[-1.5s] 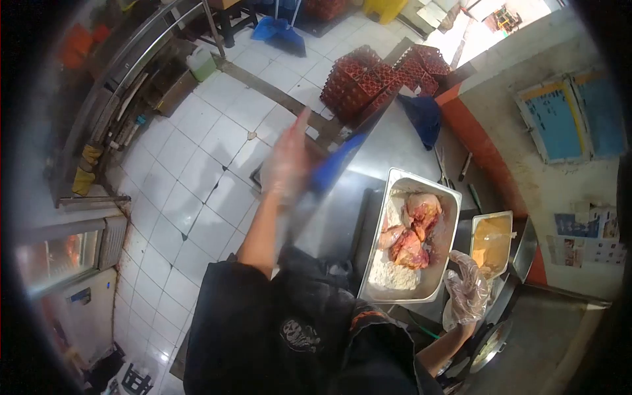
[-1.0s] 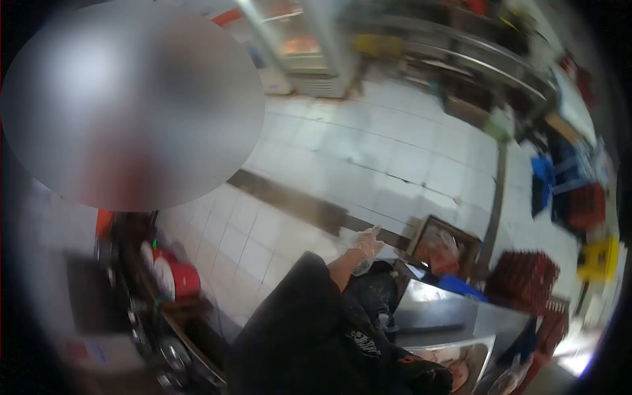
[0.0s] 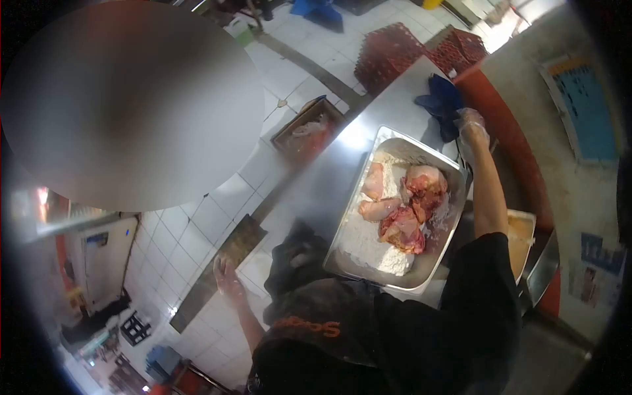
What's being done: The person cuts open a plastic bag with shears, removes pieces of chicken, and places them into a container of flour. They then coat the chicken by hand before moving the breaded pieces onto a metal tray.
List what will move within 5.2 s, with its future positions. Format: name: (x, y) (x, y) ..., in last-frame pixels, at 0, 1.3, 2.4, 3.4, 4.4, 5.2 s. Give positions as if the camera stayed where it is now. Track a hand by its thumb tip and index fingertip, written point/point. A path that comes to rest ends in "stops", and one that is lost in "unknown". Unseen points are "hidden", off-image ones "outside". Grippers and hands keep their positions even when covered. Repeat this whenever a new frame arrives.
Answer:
steel pan of white flour: (397, 210) (399, 220) (416, 230) (436, 281) (441, 279) (441, 279)
dark blue cloth: (442, 103) (456, 119) stops
large chicken piece: (426, 190) (426, 190) (426, 190) (426, 190) (456, 248) (427, 241)
large chicken piece: (403, 229) (403, 229) (403, 229) (403, 229) (443, 251) (431, 284)
left hand: (231, 262)/(218, 255) (396, 139)/(395, 126) (390, 206)/(385, 184) (421, 242)/(423, 215) (469, 276)/(470, 253) (442, 247)/(428, 231)
right hand: (455, 117)/(454, 110) (496, 253)/(505, 253) (459, 334)/(460, 338) (452, 322)/(444, 320) (470, 276)/(457, 276) (458, 284)/(455, 279)

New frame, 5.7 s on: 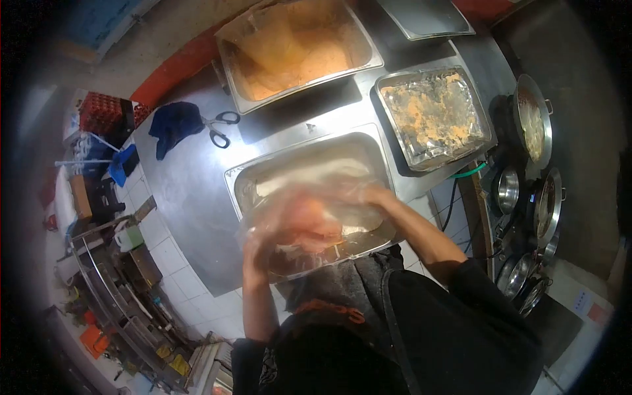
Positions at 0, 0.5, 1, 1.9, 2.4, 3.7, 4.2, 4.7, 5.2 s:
large chicken piece: (310, 221) (293, 237) (303, 249) (303, 249) hidden hidden hidden hidden hidden
left hand: (293, 196)/(289, 180) (292, 185)/(301, 182) (292, 198)/(289, 184) (303, 209)/(300, 213) (285, 200)/(292, 188) (279, 167)/(282, 170) (286, 220)/(274, 198) (287, 212)/(281, 193) (256, 195)/(259, 179)
right hand: (318, 189)/(311, 179) (317, 196)/(320, 193) (328, 196)/(333, 171) (324, 184)/(329, 177) (313, 205)/(312, 195) (337, 174)/(338, 168) (320, 177)/(324, 173) unknown

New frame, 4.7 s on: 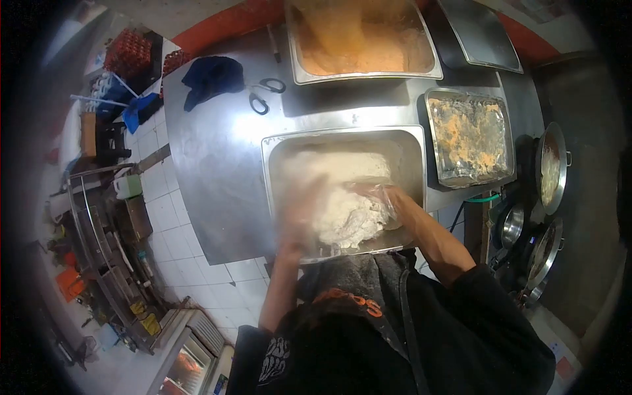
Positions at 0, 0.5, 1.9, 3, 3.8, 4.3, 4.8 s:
left hand: (321, 194)/(316, 174) (288, 170)/(298, 154) (322, 194)/(319, 180) (311, 180)/(312, 169) (313, 187)/(310, 170) (310, 190)/(320, 184) (306, 189)/(297, 166)

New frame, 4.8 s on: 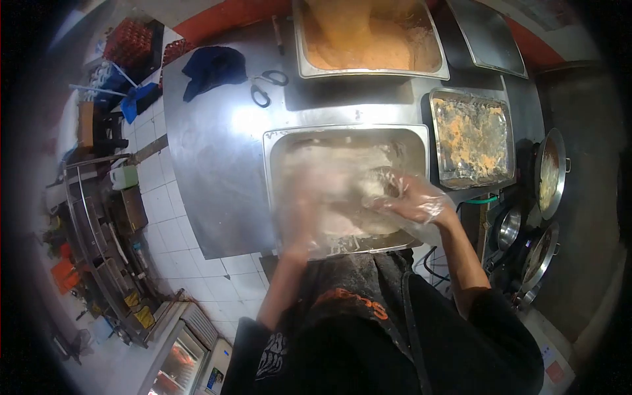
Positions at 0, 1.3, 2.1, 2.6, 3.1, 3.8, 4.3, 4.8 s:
left hand: (308, 185)/(299, 161) (314, 203)/(302, 178) (326, 198)/(304, 177) (334, 153)/(313, 142) (305, 205)/(310, 182) (309, 175)/(315, 161) (332, 192)/(328, 179) (311, 184)/(311, 169)
right hand: (368, 195)/(379, 169) (344, 200)/(339, 179) (335, 176)/(349, 167) (354, 135)/(360, 155) (356, 179)/(349, 157) (333, 185)/(343, 167) (355, 175)/(376, 177) (367, 179)/(372, 167)

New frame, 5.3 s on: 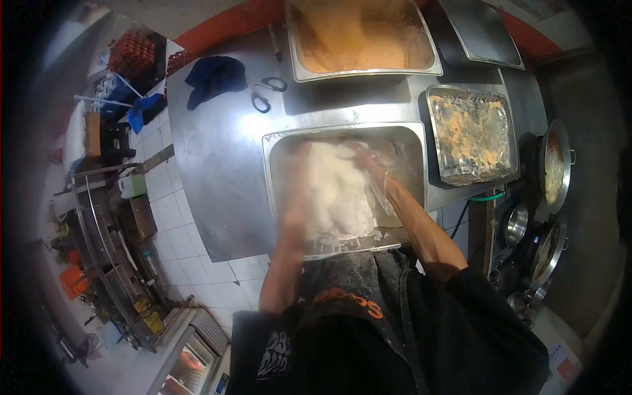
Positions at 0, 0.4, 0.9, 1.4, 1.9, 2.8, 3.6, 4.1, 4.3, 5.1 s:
left hand: (314, 148)/(324, 148) (310, 190)/(310, 174) (306, 175)/(311, 173) (313, 181)/(321, 174) (294, 204)/(299, 192) (330, 204)/(325, 187) (320, 177)/(326, 173) (326, 176)/(329, 165) (332, 175)/(327, 167) (310, 180)/(311, 170)
right hand: (350, 148)/(344, 142) (364, 155)/(359, 157) (348, 178)/(348, 162) (325, 164)/(329, 169) (362, 218)/(364, 195) (345, 206)/(340, 182) (349, 204)/(359, 182) (345, 179)/(352, 167) (340, 176)/(349, 168) (344, 152)/(347, 148)

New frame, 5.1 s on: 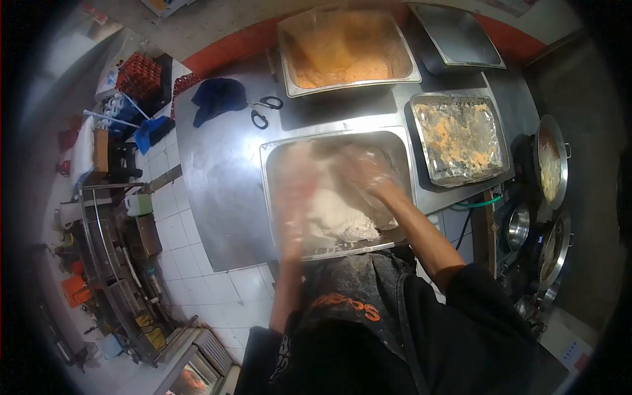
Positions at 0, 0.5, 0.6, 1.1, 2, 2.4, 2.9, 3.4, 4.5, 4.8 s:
small chicken piece: hidden hidden hidden hidden (364, 178) (354, 179) (446, 137) (456, 141) stops
left hand: (301, 182)/(303, 174) (296, 178)/(305, 174) (293, 184)/(302, 180) (286, 179)/(279, 186) (324, 194)/(308, 175) (304, 193)/(299, 175) (336, 208)/(323, 190) (330, 180)/(329, 168) (333, 184)/(318, 170) (321, 175)/(331, 169)
right hand: (334, 158)/(338, 157) (333, 177)/(338, 179) (326, 178)/(332, 180) (322, 174)/(326, 172) (345, 192)/(352, 163) (351, 180)/(352, 167) (465, 136)/(471, 131) (360, 182)/(367, 159) (335, 175)/(345, 163) (333, 170)/(332, 168)

